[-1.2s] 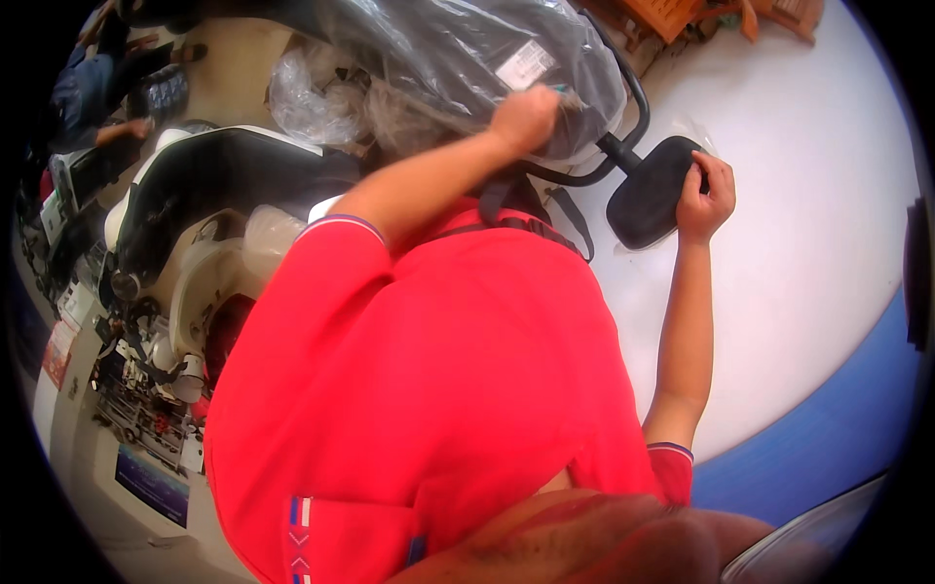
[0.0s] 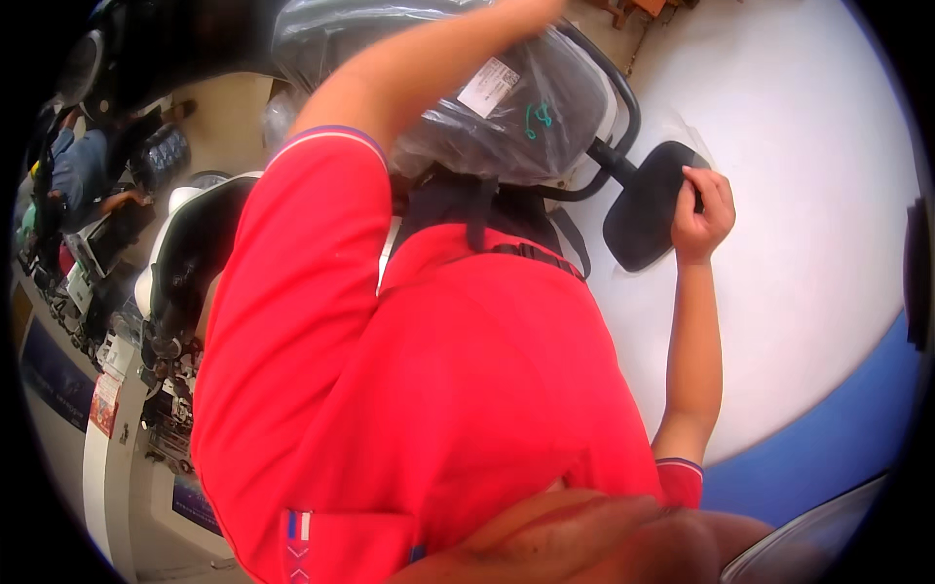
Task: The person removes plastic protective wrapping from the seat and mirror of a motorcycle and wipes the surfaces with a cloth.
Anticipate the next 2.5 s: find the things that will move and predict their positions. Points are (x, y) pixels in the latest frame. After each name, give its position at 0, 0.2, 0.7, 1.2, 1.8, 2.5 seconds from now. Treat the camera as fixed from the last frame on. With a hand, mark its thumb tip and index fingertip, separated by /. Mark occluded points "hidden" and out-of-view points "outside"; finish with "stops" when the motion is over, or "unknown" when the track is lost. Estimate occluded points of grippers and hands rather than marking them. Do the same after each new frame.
left hand: (555, 23)/(548, 20) outside (277, 35)/(263, 45) (280, 13)/(276, 20) (592, 79)/(593, 77) (613, 94)/(616, 75)

